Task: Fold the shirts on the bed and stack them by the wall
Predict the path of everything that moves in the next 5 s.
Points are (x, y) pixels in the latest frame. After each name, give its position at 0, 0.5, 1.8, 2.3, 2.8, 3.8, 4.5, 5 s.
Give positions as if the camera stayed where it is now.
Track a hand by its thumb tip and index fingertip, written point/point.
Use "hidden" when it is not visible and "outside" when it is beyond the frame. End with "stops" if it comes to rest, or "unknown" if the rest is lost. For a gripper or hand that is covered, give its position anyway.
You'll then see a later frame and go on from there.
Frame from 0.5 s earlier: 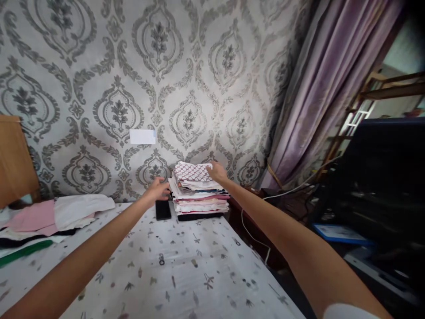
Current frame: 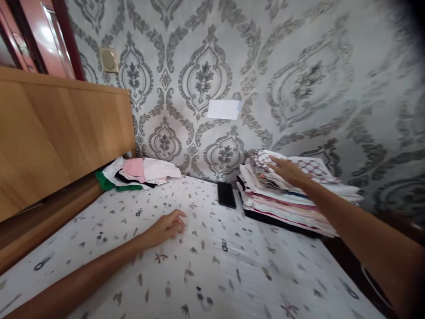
white T-shirt with black print: (160, 170) (163, 170) (244, 189) (163, 269) (181, 265) (172, 249) (170, 265) (169, 287)
left hand: (184, 225)/(187, 219) (160, 176)/(161, 171) (199, 121)/(220, 130) (76, 275)/(74, 266) (156, 260)/(162, 241) (137, 206)/(139, 203) unknown

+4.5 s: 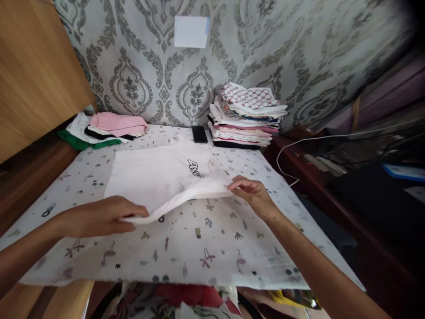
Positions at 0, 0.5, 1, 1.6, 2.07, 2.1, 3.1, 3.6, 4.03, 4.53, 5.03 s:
white T-shirt with black print: (166, 180) (169, 194) (171, 199) (171, 198) (175, 197) (174, 196) (166, 201) stops
right hand: (229, 188)/(228, 191) (235, 227)/(230, 212) (246, 248)/(250, 258) (209, 212)/(200, 204) (210, 200)/(200, 195) (209, 193)/(199, 190) (191, 172)/(193, 163) (192, 166)/(192, 161) (181, 136)/(185, 136) (188, 126)/(188, 128) (185, 131)/(189, 128)

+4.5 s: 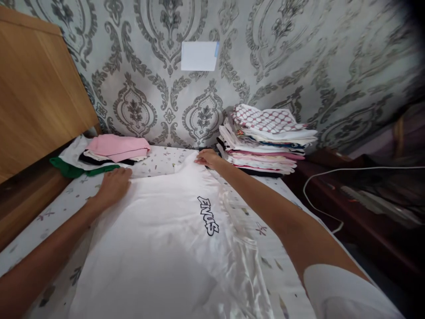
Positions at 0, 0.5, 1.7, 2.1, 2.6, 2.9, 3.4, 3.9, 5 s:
white T-shirt with black print: (166, 244) (166, 247) (170, 264) (169, 267) (170, 269) (169, 265) (171, 264) (172, 269) (170, 269)
left hand: (130, 181)/(133, 177) (146, 181)/(146, 174) (115, 218)/(121, 219) (109, 219)/(116, 222) (97, 214)/(109, 210) (111, 205)/(108, 206) (157, 207)/(161, 191) (167, 221)/(166, 205) (162, 220)/(177, 216)
right hand: (194, 151)/(194, 152) (191, 157)/(196, 154) (228, 228)/(225, 224) (205, 201)/(201, 188) (198, 207)/(195, 200) (194, 218)/(187, 216) (192, 195)/(188, 189) (213, 194)/(210, 185) (197, 205)/(202, 209)

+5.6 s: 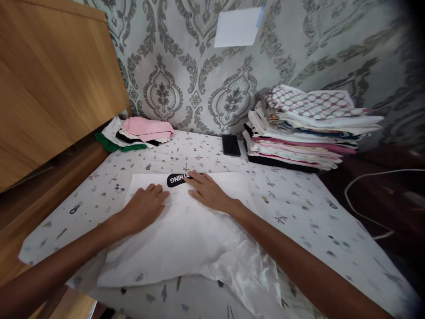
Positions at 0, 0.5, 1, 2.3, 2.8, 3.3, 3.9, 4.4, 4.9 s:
white T-shirt with black print: (189, 230) (183, 226) (182, 225) (197, 223) (199, 218) (198, 218) (195, 216) (189, 215) (182, 217)
left hand: (163, 202)/(166, 199) (165, 185)/(166, 172) (165, 183)/(163, 170) (272, 296)/(257, 269) (242, 210)/(231, 201) (241, 204)/(231, 200) (233, 196)/(224, 197) (234, 196)/(225, 193) (212, 204)/(207, 200)
right hand: (189, 190)/(184, 179) (221, 180)/(222, 169) (233, 188)/(230, 176) (304, 262)/(277, 269) (276, 261)/(275, 257) (282, 248)/(281, 253) (282, 245)/(283, 252) (256, 230)/(247, 229) (230, 212)/(224, 206)

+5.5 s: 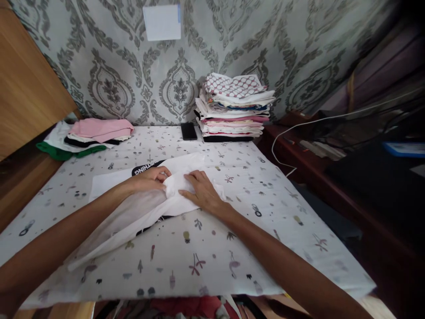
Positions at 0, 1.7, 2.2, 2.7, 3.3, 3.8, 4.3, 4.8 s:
white T-shirt with black print: (151, 199) (149, 193) (151, 193) (155, 192) (156, 190) (152, 191) stops
left hand: (166, 188)/(170, 178) (91, 225)/(89, 220) (97, 208)/(95, 210) (164, 176)/(163, 177) (164, 173)/(165, 175) (144, 197)/(146, 197) (102, 205)/(95, 210) (98, 201)/(95, 206)
right hand: (180, 190)/(181, 178) (191, 168)/(194, 170) (189, 169)/(190, 166) (194, 169)/(191, 163) (197, 167)/(196, 159) (165, 201)/(156, 191) (149, 220)/(146, 220) (148, 217)/(145, 213)

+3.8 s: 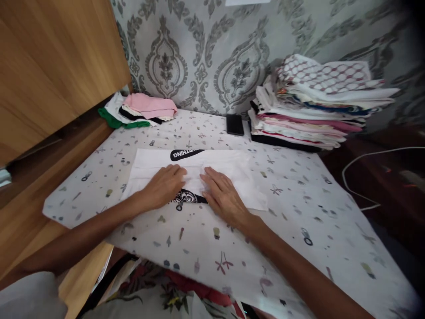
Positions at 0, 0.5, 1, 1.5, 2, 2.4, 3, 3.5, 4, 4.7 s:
left hand: (183, 181)/(184, 181) (146, 177)/(138, 179) (141, 172)/(138, 176) (173, 191)/(175, 176) (157, 183)/(160, 169) (155, 176)/(158, 162) (153, 177)/(157, 161) (212, 180)/(217, 166) (229, 163)/(228, 165) (238, 180)/(234, 165)
right hand: (203, 192)/(196, 178) (186, 204)/(181, 203) (182, 201)/(178, 196) (180, 191)/(175, 184) (179, 195)/(175, 180) (197, 186)/(189, 172) (216, 190)/(214, 173) (288, 195)/(273, 190) (268, 204)/(270, 210) (260, 188)/(263, 185)

